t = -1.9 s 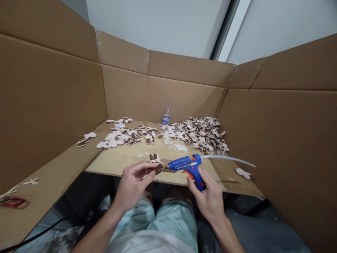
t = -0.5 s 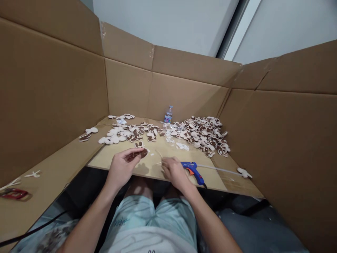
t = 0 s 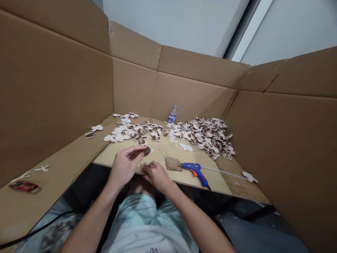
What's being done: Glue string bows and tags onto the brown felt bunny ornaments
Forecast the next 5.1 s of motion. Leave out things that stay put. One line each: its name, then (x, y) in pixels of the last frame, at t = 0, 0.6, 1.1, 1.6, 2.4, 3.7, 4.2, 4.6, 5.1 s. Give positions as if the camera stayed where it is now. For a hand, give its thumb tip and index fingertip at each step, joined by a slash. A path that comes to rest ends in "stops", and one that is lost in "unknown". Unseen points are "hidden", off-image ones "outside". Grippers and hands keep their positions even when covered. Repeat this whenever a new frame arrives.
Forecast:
brown felt bunny ornament: (144, 148) (150, 150) (158, 156) (160, 157) (163, 163) hidden hidden hidden hidden
small white tag: hidden (156, 169) (165, 167) (164, 166) hidden hidden hidden hidden hidden
left hand: (146, 153)/(148, 149) (151, 156)/(154, 153) (160, 166)/(164, 158) (161, 167)/(165, 162) (167, 172)/(160, 171) (154, 151)/(152, 153) (173, 172)/(171, 155) (171, 172)/(169, 152) (159, 143)/(157, 143)
right hand: (143, 177)/(143, 175) (159, 165)/(158, 165) (165, 166)/(166, 166) (166, 166)/(167, 166) (171, 168)/(169, 157) (197, 171)/(197, 170) (201, 170)/(199, 166) stops

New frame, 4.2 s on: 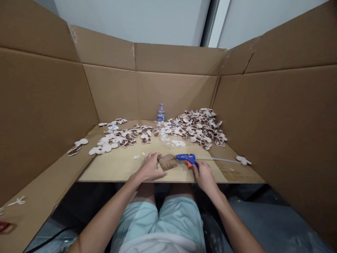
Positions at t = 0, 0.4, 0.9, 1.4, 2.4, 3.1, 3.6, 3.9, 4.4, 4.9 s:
blue hot glue gun: (189, 159) (189, 160) (189, 159) (188, 157) (182, 162) (183, 163) (184, 163) (186, 163) (186, 159) (185, 161)
brown felt bunny ornament: hidden hidden hidden (147, 137) (152, 160) (152, 163) (152, 163) (152, 163) (147, 159) (150, 163)
left hand: (165, 174)/(162, 156) (163, 174)/(160, 154) (148, 146)/(147, 146) (149, 137)/(148, 135) (153, 168)/(155, 163) (154, 172)/(154, 166) (154, 172)/(154, 166) (154, 172)/(154, 166) (147, 167)/(148, 161) (150, 173)/(153, 167)
right hand: (194, 165)/(192, 161) (195, 165)/(192, 162) (193, 165)/(191, 161) (191, 166)/(191, 163) (183, 175)/(188, 167) (186, 175)/(190, 168) (188, 175)/(192, 169) (189, 175)/(194, 168) (188, 167)/(190, 161) (188, 174)/(191, 164)

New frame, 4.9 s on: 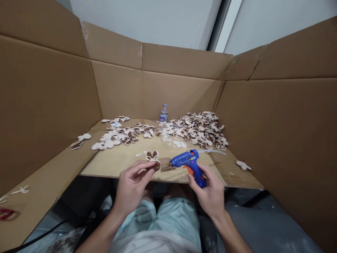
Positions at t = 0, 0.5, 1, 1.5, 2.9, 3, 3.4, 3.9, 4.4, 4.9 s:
brown felt bunny ornament: (154, 160) (155, 161) (153, 161) (137, 151) (134, 154) (137, 156) (146, 160) (148, 163) (152, 167) (159, 178)
left hand: (154, 170)/(157, 165) (156, 173)/(159, 166) (154, 171)/(156, 164) (138, 156)/(138, 150) (135, 160)/(137, 156) (137, 162)/(140, 158) (144, 172)/(149, 165) (148, 174)/(151, 170) (154, 180)/(151, 175) (162, 194)/(158, 188)
right hand: (191, 174)/(194, 164) (191, 175)/(194, 165) (191, 170)/(193, 161) (189, 169)/(194, 164) (148, 173)/(155, 168) (152, 171)/(160, 166) (155, 172)/(158, 171) (155, 172)/(159, 172) (159, 169)/(155, 161) (161, 182)/(160, 182)

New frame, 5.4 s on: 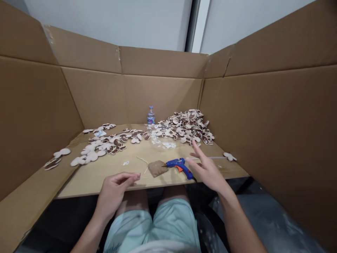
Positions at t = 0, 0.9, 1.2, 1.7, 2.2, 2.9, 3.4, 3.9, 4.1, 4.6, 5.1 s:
bunch of white tags: (169, 145) (165, 145) (163, 146) (162, 147) (151, 142) (125, 166) stops
left hand: (138, 176)/(139, 179) (160, 146)/(163, 143) (159, 147)/(164, 146) (158, 149)/(161, 144) (150, 146)/(154, 144) (128, 141)/(130, 142) (121, 163)/(122, 164) (124, 164)/(123, 167) (121, 164)/(120, 166) (124, 166)/(118, 170) (121, 167)/(116, 172)
right hand: (186, 159)/(184, 150) (169, 147)/(167, 144) (165, 149)/(165, 146) (164, 150)/(164, 148) (165, 145)/(164, 145) (134, 153)/(130, 153) (175, 154)/(176, 156) (174, 153)/(172, 156) (157, 158)/(154, 158) (168, 149)/(169, 148) (163, 151)/(162, 151)

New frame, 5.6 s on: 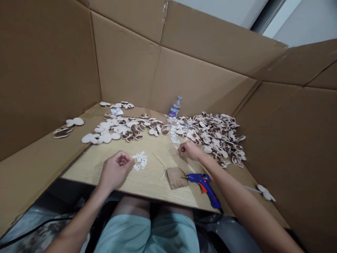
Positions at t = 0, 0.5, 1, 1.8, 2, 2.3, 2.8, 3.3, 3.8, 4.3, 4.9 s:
blue hot glue gun: (203, 181) (203, 181) (201, 181) (207, 177) (215, 176) (215, 175) (231, 209) (230, 221) (239, 229) (249, 240) (234, 202)
brown felt bunny ornament: hidden hidden hidden (132, 135) (134, 134) (142, 153) (167, 189) (168, 197) (169, 199) (169, 199) (160, 185)
left hand: (135, 160)/(129, 163) (134, 159)/(129, 161) (129, 151)/(125, 158) (134, 136)/(133, 133) (137, 136)/(134, 136) (149, 158)/(140, 154) (167, 199)/(161, 198) (169, 211)/(168, 204) (170, 212)/(169, 204) (170, 213)/(168, 206) (160, 197)/(159, 186)
right hand: (184, 154)/(180, 154) (156, 156)/(151, 155) (198, 178)/(199, 177) (209, 187)/(205, 180) (215, 184)/(209, 175) (213, 184)/(209, 171) (211, 208)/(213, 185) (205, 213)/(206, 190) (211, 215)/(210, 191) (216, 216)/(213, 194) (213, 196)/(214, 182)

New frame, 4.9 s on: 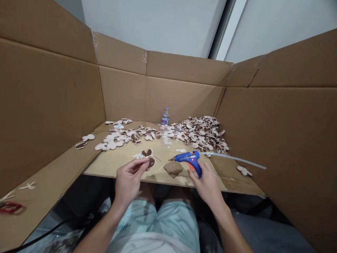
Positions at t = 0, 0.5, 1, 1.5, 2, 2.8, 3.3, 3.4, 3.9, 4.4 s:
blue hot glue gun: (190, 160) (195, 167) (193, 171) stops
brown felt bunny ornament: (148, 158) (140, 153) (138, 152) (132, 151) (129, 150) (132, 152) (140, 156) (142, 156) (144, 157) (145, 158)
small white tag: hidden hidden hidden hidden hidden (147, 155) (154, 164) (153, 165) (150, 163) (149, 165)
left hand: (148, 163)/(149, 160) (140, 156)/(141, 152) (138, 156)/(139, 151) (131, 154)/(134, 149) (129, 153)/(131, 149) (132, 155)/(134, 150) (142, 161)/(143, 157) (143, 162)/(145, 158) (145, 163)/(147, 160) (148, 167)/(148, 162)
right hand: (190, 169)/(192, 162) (196, 174)/(198, 174) (177, 173)/(180, 171) (148, 167)/(147, 163) (138, 160)/(141, 160) (148, 155)/(146, 154) (153, 163)/(154, 163) (153, 165)/(154, 165) (152, 164)/(152, 165) (152, 165)/(154, 168)

